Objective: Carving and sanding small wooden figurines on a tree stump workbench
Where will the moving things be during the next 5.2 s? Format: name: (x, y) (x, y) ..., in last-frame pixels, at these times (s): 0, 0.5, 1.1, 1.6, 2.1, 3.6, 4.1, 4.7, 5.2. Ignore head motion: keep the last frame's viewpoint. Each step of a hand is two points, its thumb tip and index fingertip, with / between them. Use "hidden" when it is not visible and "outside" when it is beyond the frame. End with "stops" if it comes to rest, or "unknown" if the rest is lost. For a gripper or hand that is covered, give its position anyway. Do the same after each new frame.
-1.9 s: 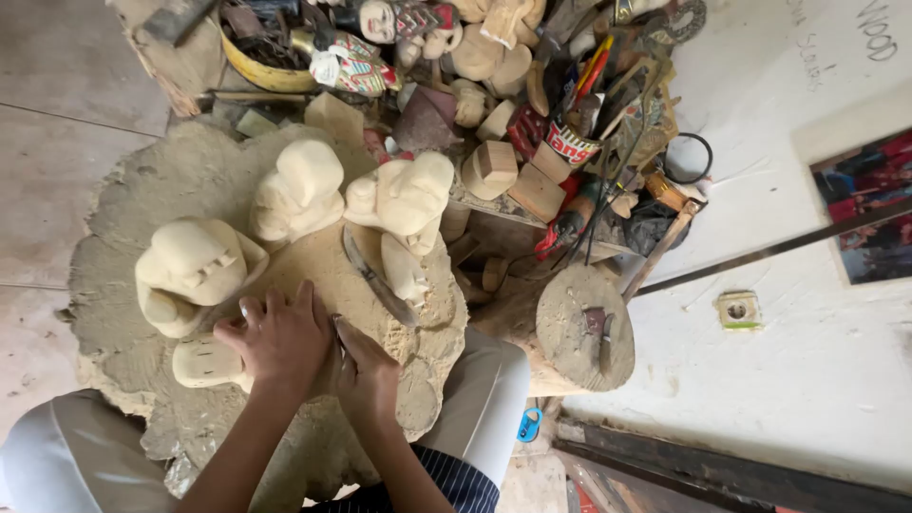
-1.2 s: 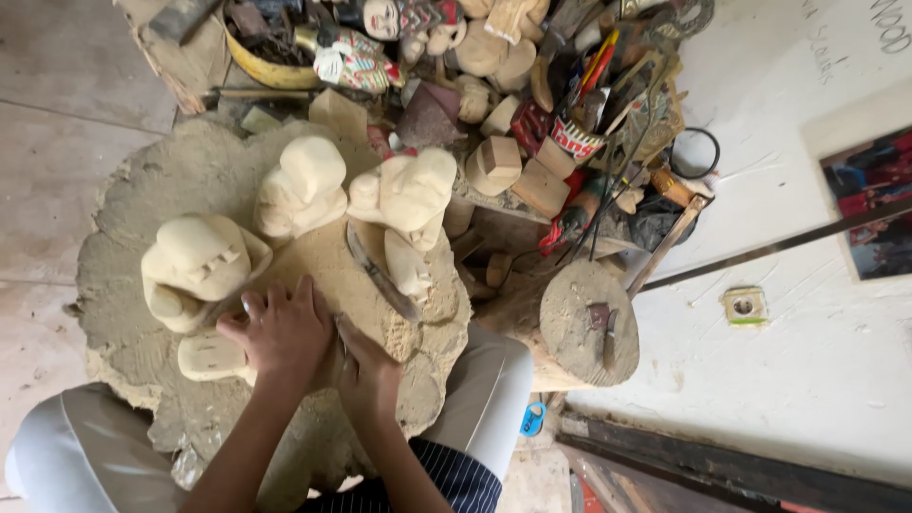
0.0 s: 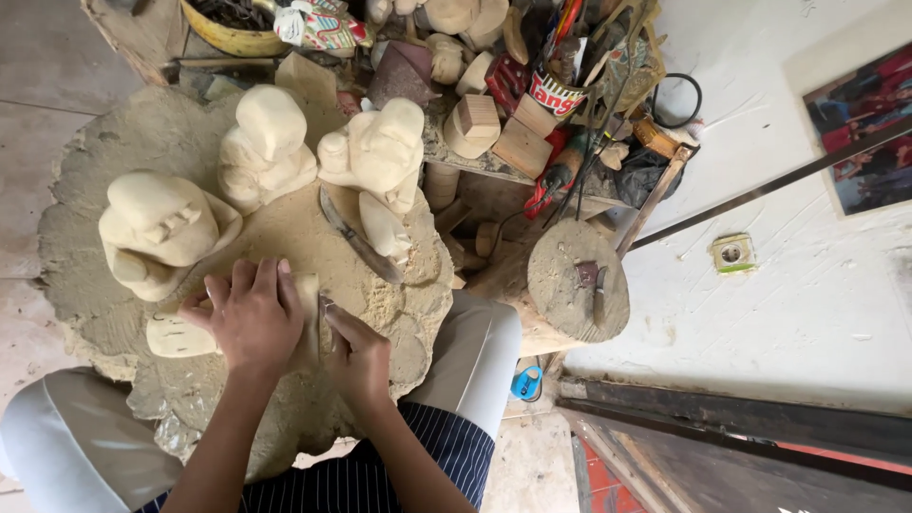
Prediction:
cracked wooden figurine: (235, 331) (234, 330) (237, 340) (288, 302) (274, 280) (323, 299) (301, 352) (295, 357) (320, 368)
piece of sandpaper: (326, 321) (331, 309) (329, 284) stops
left hand: (280, 264)/(270, 270) (276, 270)/(269, 275) (290, 332)/(286, 321) (349, 360)/(352, 332) (232, 268)/(312, 240) (291, 283)/(320, 233) (321, 270)/(338, 256) (247, 222)/(304, 242) (271, 279)/(329, 273)
right hand: (334, 321)/(321, 307) (343, 317)/(330, 305) (339, 330)/(320, 314) (376, 323)/(360, 296) (305, 369)/(355, 289) (318, 316)/(340, 263) (352, 302)/(324, 293) (343, 356)/(333, 305) (346, 337)/(324, 322)

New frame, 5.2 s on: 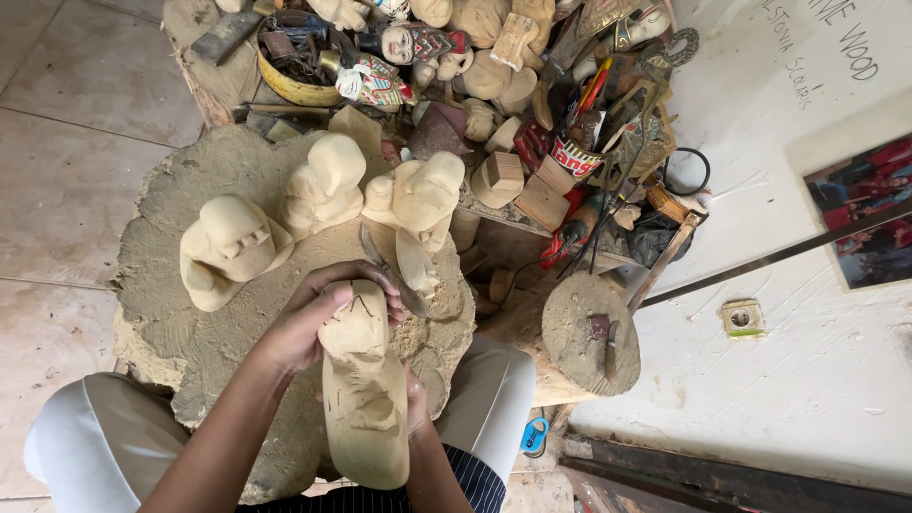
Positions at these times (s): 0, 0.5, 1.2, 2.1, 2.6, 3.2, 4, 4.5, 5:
cracked wooden figurine: (363, 382) (349, 331) (339, 307) (343, 304) (338, 299) (340, 296) (342, 298) (337, 307) (326, 326)
curved carving knife: (389, 272) (389, 272) (389, 272) (384, 262) (353, 322) (370, 344) (385, 362) (423, 330) (376, 262)
left hand: (346, 292)/(389, 292) (347, 264)/(375, 271) (306, 283)/(348, 263) (351, 321)/(324, 290) (296, 293)/(327, 305) (300, 292)/(329, 289) (303, 290)/(325, 274) (361, 321)/(314, 276) (287, 283)/(281, 260)
right hand: (382, 358)/(360, 344) (392, 331)/(373, 323) (388, 293)/(398, 267) (406, 288)/(406, 283) (389, 369)/(388, 355) (400, 392)/(402, 373) (402, 401)/(407, 378) (413, 336)/(420, 315) (368, 349)/(371, 308)

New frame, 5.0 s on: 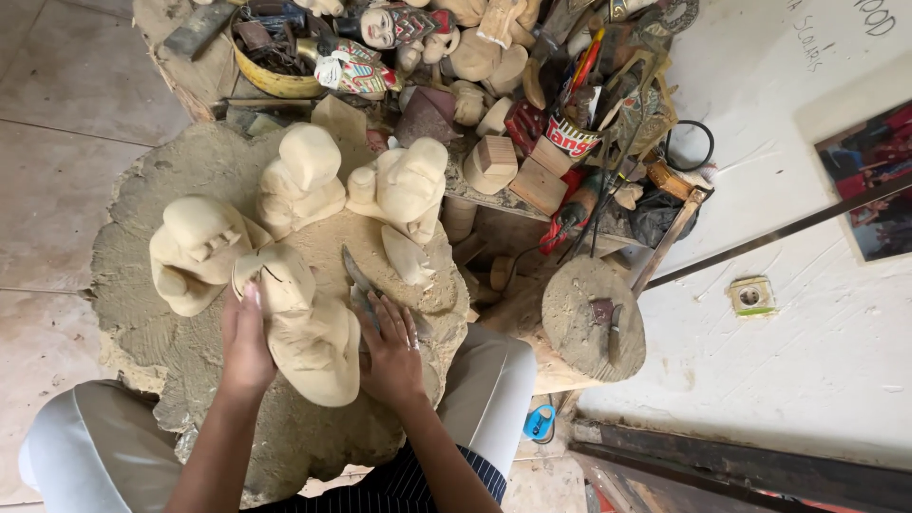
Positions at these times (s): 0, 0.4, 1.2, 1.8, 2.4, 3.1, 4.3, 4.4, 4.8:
cracked wooden figurine: (302, 325) (296, 344) (324, 306) (330, 300) (321, 291) (330, 294) (337, 296) stops
piece of sandpaper: (365, 308) (368, 290) (336, 272) (339, 280) (313, 262) (314, 258) (386, 288) (351, 280) (357, 297)
left hand: (254, 283)/(253, 258) (236, 269)/(294, 254) (319, 306)/(319, 278) (292, 255)/(354, 276) (294, 258)/(345, 279) (314, 260)/(336, 298) (343, 298)/(313, 271) (308, 263)/(345, 294) (298, 261)/(320, 305)
right hand: (352, 346)/(353, 304) (373, 314)/(372, 314) (350, 320)/(349, 287) (355, 327)/(343, 297) (344, 305)/(327, 272) (336, 291)/(324, 260) (410, 290)/(400, 284) (353, 292)/(340, 265) (371, 345)/(352, 317)

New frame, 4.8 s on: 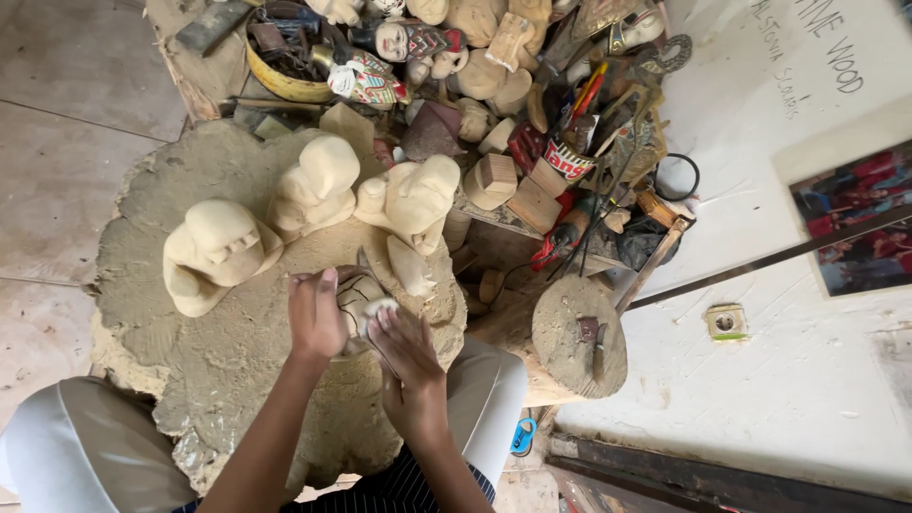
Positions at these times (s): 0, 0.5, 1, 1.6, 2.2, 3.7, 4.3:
cracked wooden figurine: (356, 309) (352, 309) (344, 325) (149, 293) (26, 315) (235, 227) (235, 227)
smooth hunched wooden figurine: (218, 255) (218, 255) (218, 255) (218, 255) (233, 281) (385, 329) (377, 345)
piece of sandpaper: (379, 309) (400, 349) (404, 353) (363, 351) (296, 348) hidden hidden
left hand: (319, 270)/(332, 313) (403, 302)/(364, 270) (364, 327)/(362, 281) (53, 274)/(60, 245) outside (382, 328)/(364, 266) (311, 307)/(308, 265)
right hand: (386, 356)/(373, 328) (410, 340)/(406, 335) (392, 348)/(405, 330) (299, 274)/(319, 224) (259, 266)/(287, 225) (461, 287)/(444, 282) (464, 300)/(437, 288)

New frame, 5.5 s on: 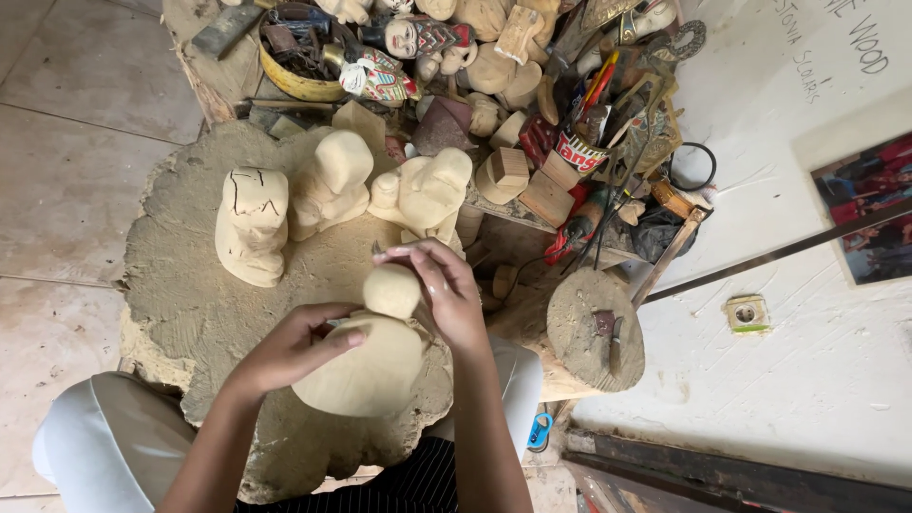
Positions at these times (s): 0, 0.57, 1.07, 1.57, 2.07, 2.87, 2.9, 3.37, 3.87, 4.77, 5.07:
smooth hunched wooden figurine: (368, 346) (292, 312) (339, 315) (343, 303) (321, 294) (312, 318) (314, 316) (334, 307) (321, 305) (326, 305) (333, 309)
left hand: (360, 335)/(381, 308) (315, 342)/(266, 302) (374, 354)/(313, 307) (391, 294)/(366, 264) (374, 297)/(367, 292) (312, 301)/(318, 302) (314, 299)/(321, 305) (316, 291)/(320, 300) (305, 294)/(304, 308) (315, 292)/(313, 301) (319, 293)/(318, 298)
right hand: (413, 255)/(392, 249) (330, 359)/(327, 313) (408, 318)/(400, 306) (370, 341)/(352, 319) (363, 297)/(347, 302) (346, 323)/(331, 285) (347, 314)/(330, 282) (371, 293)/(364, 267) (357, 299)/(356, 262) (358, 307)/(347, 268) (345, 278)/(323, 264)

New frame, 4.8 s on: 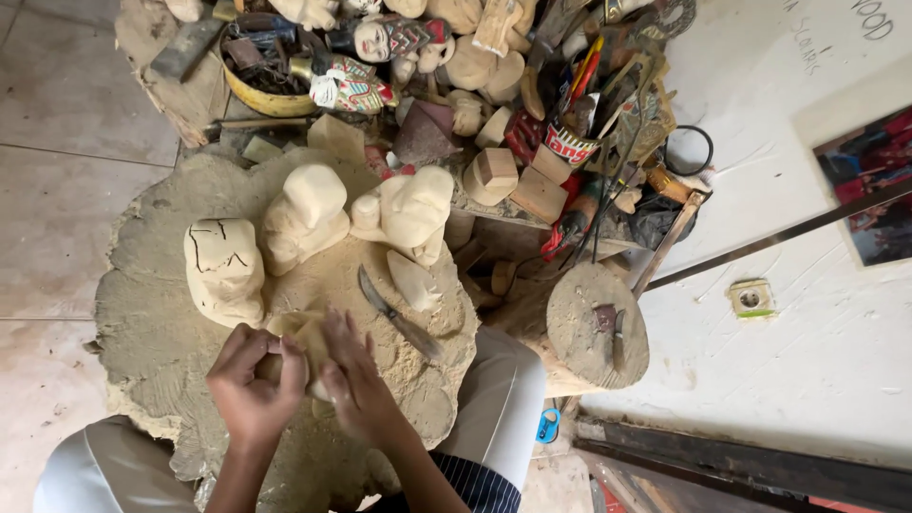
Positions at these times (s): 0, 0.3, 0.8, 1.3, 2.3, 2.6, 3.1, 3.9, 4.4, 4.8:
smooth hunched wooden figurine: (302, 352) (309, 357) (305, 362) (301, 369) (298, 365) (304, 367) (308, 366) (292, 364) (292, 365) (284, 359)
left hand: (289, 340)/(288, 348) (293, 342)/(293, 345) (288, 347)/(289, 343) (283, 346)/(284, 362) (278, 351)/(277, 358) (264, 359)/(278, 356) (269, 354)/(273, 360) (256, 356)/(262, 374) (263, 357)/(269, 373) (257, 353)/(266, 368)
right hand: (329, 364)/(318, 315) (317, 326)/(295, 309) (307, 330)/(293, 319) (286, 340)/(298, 319) (304, 334)/(297, 292) (338, 338)/(339, 295) (309, 411)/(335, 325) (319, 361)/(312, 309) (321, 369)/(314, 314) (304, 370)/(307, 313)

